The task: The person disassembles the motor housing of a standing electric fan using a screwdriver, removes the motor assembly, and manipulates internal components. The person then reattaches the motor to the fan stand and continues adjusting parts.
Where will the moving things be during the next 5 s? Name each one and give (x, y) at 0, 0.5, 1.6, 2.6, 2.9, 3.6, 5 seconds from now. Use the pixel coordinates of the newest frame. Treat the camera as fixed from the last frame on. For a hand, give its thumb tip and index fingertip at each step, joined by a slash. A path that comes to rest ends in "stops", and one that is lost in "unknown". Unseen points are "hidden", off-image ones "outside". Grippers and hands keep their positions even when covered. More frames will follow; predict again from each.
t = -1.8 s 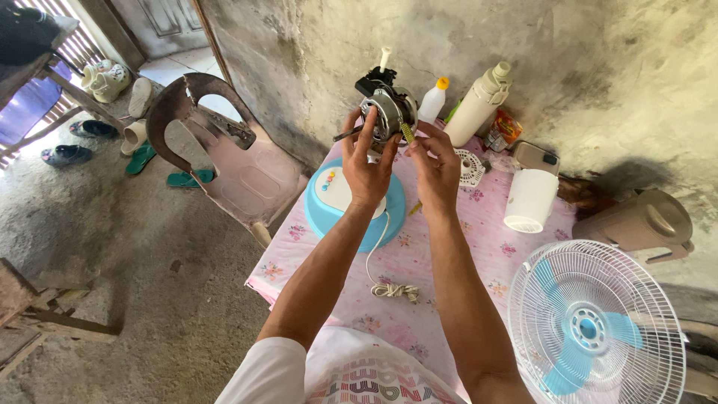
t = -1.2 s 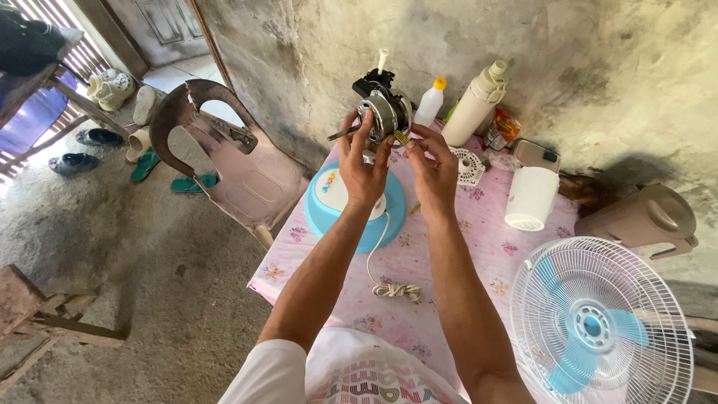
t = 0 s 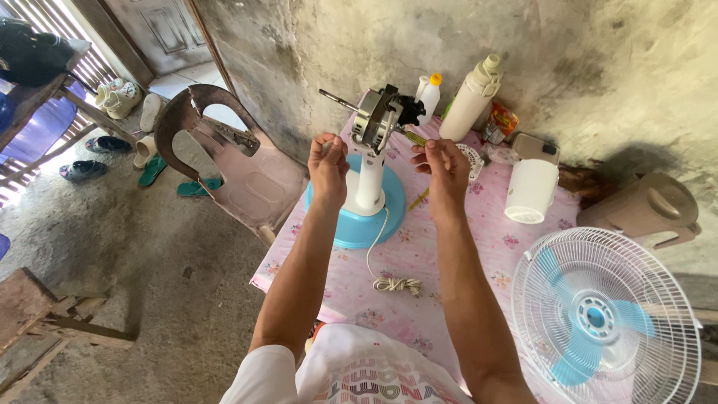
metal fan motor assembly: (379, 119) (379, 119) (379, 119) (379, 119) (379, 119) (379, 119) (369, 107)
long black and yellow screwdriver: hidden (455, 209) (452, 237) (420, 212) (389, 190) (371, 172) (407, 156)
small stubby yellow-black screwdriver: (415, 138) (427, 209) (414, 213) stops
left hand: (337, 138)/(334, 138) (379, 206)/(375, 207) (408, 246)/(406, 243) (401, 182)/(400, 167) (369, 166)/(362, 144) (346, 135)/(346, 115) (358, 95)/(358, 78)
right hand: (431, 142)/(423, 150) (437, 213)/(435, 215) (448, 252)/(458, 248) (424, 224)/(417, 225) (394, 201)/(388, 198) (368, 186)/(379, 177) (407, 168)/(416, 157)

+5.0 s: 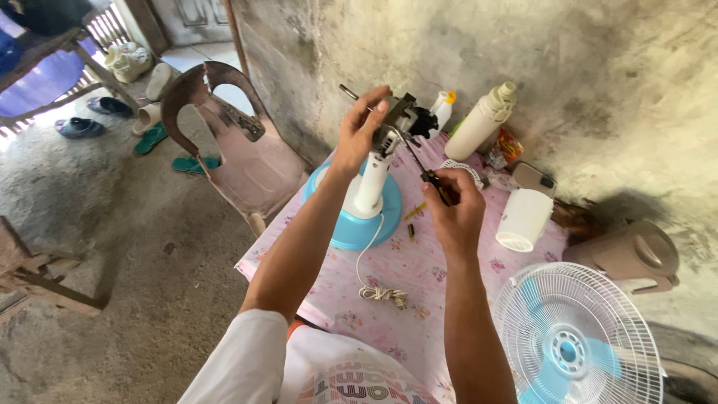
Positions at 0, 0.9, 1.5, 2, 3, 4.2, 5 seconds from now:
long black and yellow screwdriver: (427, 175) (413, 182) (410, 186) (418, 188) (412, 176) (404, 173) (404, 170)
left hand: (388, 108)/(390, 91) (387, 94)/(404, 100) (390, 92)/(400, 99) (388, 96)/(403, 103) stops
right hand: (426, 186)/(436, 177) (412, 188)/(419, 182) (410, 194)/(418, 188) (418, 198)/(424, 194) (411, 188)/(423, 175) (406, 187)/(412, 175) (403, 183)/(405, 180)

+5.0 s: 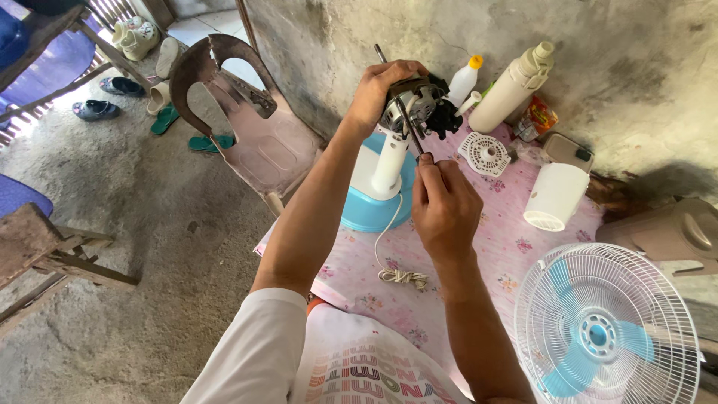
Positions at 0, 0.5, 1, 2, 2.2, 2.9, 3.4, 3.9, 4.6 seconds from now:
long black and yellow screwdriver: (421, 150) (417, 148) (415, 147) (419, 158) (425, 156) (423, 153) (421, 147) (425, 142) (451, 165)
left hand: (407, 68)/(422, 75) (405, 68)/(421, 72) (404, 67)/(421, 72) (410, 71)/(430, 68) (408, 70)/(425, 76) (408, 64)/(421, 76) (407, 62)/(421, 73) (406, 59)/(419, 67) (411, 98)/(422, 88)
right hand: (420, 165)/(421, 162) (417, 168)/(421, 160) (415, 161)/(421, 156) (425, 172)/(431, 159) (422, 169)/(435, 160) (434, 158)/(431, 169) (423, 154)/(425, 167) (422, 149)/(427, 157) (465, 172)/(448, 163)

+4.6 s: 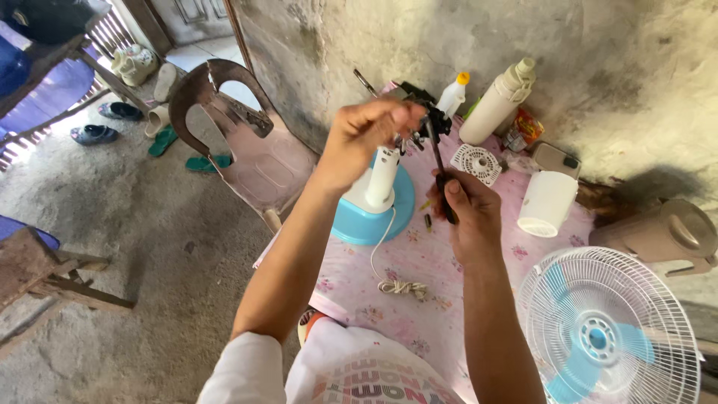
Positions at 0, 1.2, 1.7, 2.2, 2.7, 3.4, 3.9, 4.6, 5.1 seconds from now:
metal fan motor assembly: (406, 112) (406, 112) (406, 112) (399, 122) (404, 125) (393, 127) (387, 128) (393, 130) (396, 127)
long black and yellow screwdriver: (441, 174) (420, 218) (433, 181) (432, 178) (436, 181) (438, 182) (429, 182) (465, 191) (454, 233)
left hand: (400, 112)/(410, 103) (418, 136)/(419, 119) (381, 82)/(388, 90) (370, 99)/(362, 87) (383, 99)/(397, 94) (373, 94)/(403, 100) (372, 94)/(401, 98) (380, 93)/(403, 91) (378, 89)/(402, 93)
right hand: (453, 180)/(438, 172) (448, 173)/(408, 184) (452, 165)/(422, 177) (435, 174)/(416, 180) (423, 181)/(411, 185) (422, 190)/(413, 191) (423, 185)/(409, 191) (459, 184)/(456, 185) (445, 236)/(448, 235)

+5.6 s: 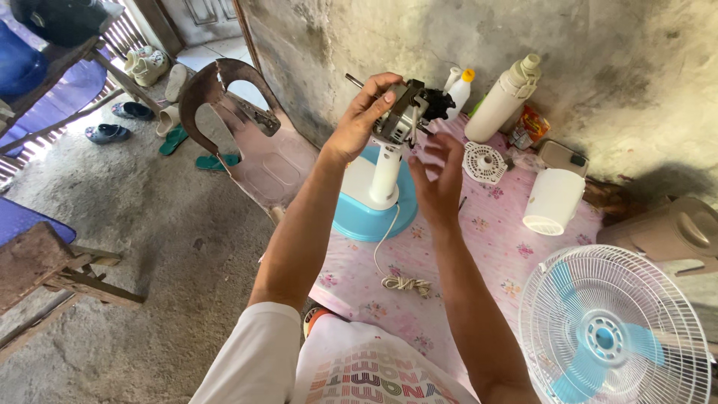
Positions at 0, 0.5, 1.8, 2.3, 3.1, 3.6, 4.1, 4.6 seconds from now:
metal fan motor assembly: (403, 113) (403, 110) (406, 102) (399, 111) (402, 136) (405, 145) (404, 129) (406, 113)
left hand: (391, 94)/(399, 80) (393, 94)/(398, 80) (389, 87)/(399, 80) (377, 76)/(404, 88) (389, 103)/(410, 114) (394, 120)/(415, 92) (391, 108)/(383, 63) (374, 96)/(377, 86)
right hand: (411, 160)/(436, 138) (411, 131)/(424, 115) (394, 124)/(416, 89) (385, 145)/(425, 103) (412, 149)/(424, 138) (429, 151)/(430, 144) (435, 122)/(429, 119) (418, 142)/(429, 126)

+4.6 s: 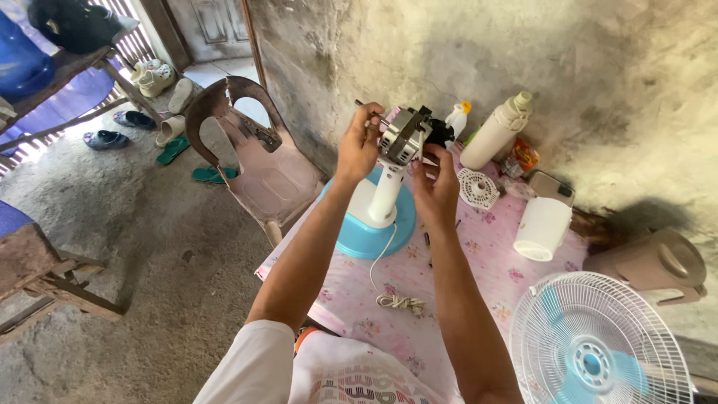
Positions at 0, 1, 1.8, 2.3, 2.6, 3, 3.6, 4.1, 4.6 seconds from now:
left hand: (377, 119)/(380, 110) (379, 145)/(375, 134) (373, 124)/(361, 133) (360, 117)/(355, 118) (355, 117)/(351, 117) (355, 115)/(349, 110) (364, 115)/(354, 105) (370, 115)/(379, 117) (369, 110)/(375, 107)
right hand: (417, 161)/(427, 147) (429, 148)/(443, 126) (444, 139)/(442, 127) (440, 135)/(429, 152) (436, 139)/(429, 149) (433, 138)/(431, 160) (425, 149)/(424, 159) (419, 156)/(426, 153) (420, 156)/(426, 151)

